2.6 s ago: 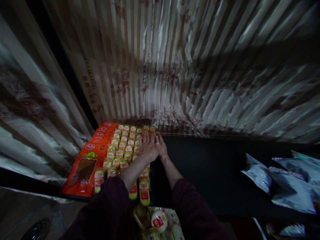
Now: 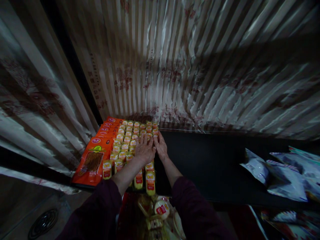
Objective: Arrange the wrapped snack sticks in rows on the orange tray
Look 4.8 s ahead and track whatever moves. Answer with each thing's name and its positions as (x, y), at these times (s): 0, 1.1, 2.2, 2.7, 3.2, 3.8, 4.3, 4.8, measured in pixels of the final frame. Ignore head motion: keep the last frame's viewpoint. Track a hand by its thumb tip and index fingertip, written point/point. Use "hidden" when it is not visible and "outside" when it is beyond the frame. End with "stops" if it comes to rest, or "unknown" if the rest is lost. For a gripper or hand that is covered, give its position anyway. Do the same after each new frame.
left hand: (155, 148)/(152, 139) (141, 180)/(142, 163) (133, 172)/(130, 157) (132, 173)/(129, 158) (140, 200)/(140, 181) (143, 197)/(143, 179) (141, 193)/(143, 177) (142, 192)/(145, 176)
right hand: (155, 136)/(157, 131) (147, 168)/(150, 156) (141, 166)/(148, 154) (142, 166)/(150, 154) (159, 192)/(161, 176) (157, 201)/(159, 183) (145, 180)/(148, 165) (146, 180)/(149, 165)

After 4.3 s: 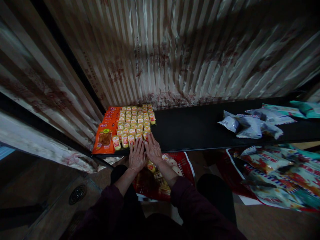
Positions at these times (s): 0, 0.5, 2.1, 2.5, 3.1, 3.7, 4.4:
small yellow wrapped snack with red label: hidden hidden (154, 181) (154, 181) (159, 184) (157, 179) (157, 179)
left hand: (145, 152)/(144, 142) (145, 152)/(146, 141) (152, 174)/(153, 174) (152, 175)/(154, 175) (157, 177)/(157, 177) (155, 179)/(153, 177) (155, 177)/(152, 175)
right hand: (146, 143)/(147, 134) (146, 142)/(148, 134) (162, 178)/(159, 174) unknown

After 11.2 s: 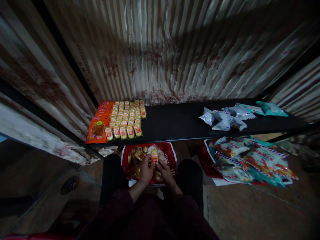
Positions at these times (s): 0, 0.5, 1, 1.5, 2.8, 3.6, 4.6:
small yellow wrapped snack with red label: (154, 155) (155, 144) (151, 130) (148, 122) (144, 116) stops
left hand: (153, 163)/(152, 155) (152, 150)/(152, 143) (149, 139)/(149, 130) (148, 131)/(149, 124) (149, 121)/(147, 118) stops

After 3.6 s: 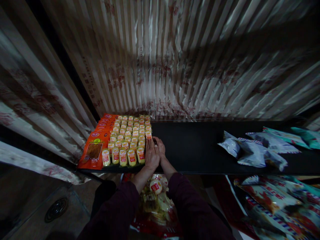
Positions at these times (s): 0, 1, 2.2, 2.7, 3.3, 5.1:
left hand: (155, 146)/(152, 139) (156, 147)/(153, 140) (157, 184)/(159, 175) (147, 201)/(148, 195) (145, 212)/(148, 197) (151, 200)/(148, 196)
right hand: (153, 144)/(151, 139) (155, 145)/(152, 140) (157, 176)/(151, 169) (153, 199)/(149, 191) (151, 202)/(151, 193) (158, 204)/(158, 191)

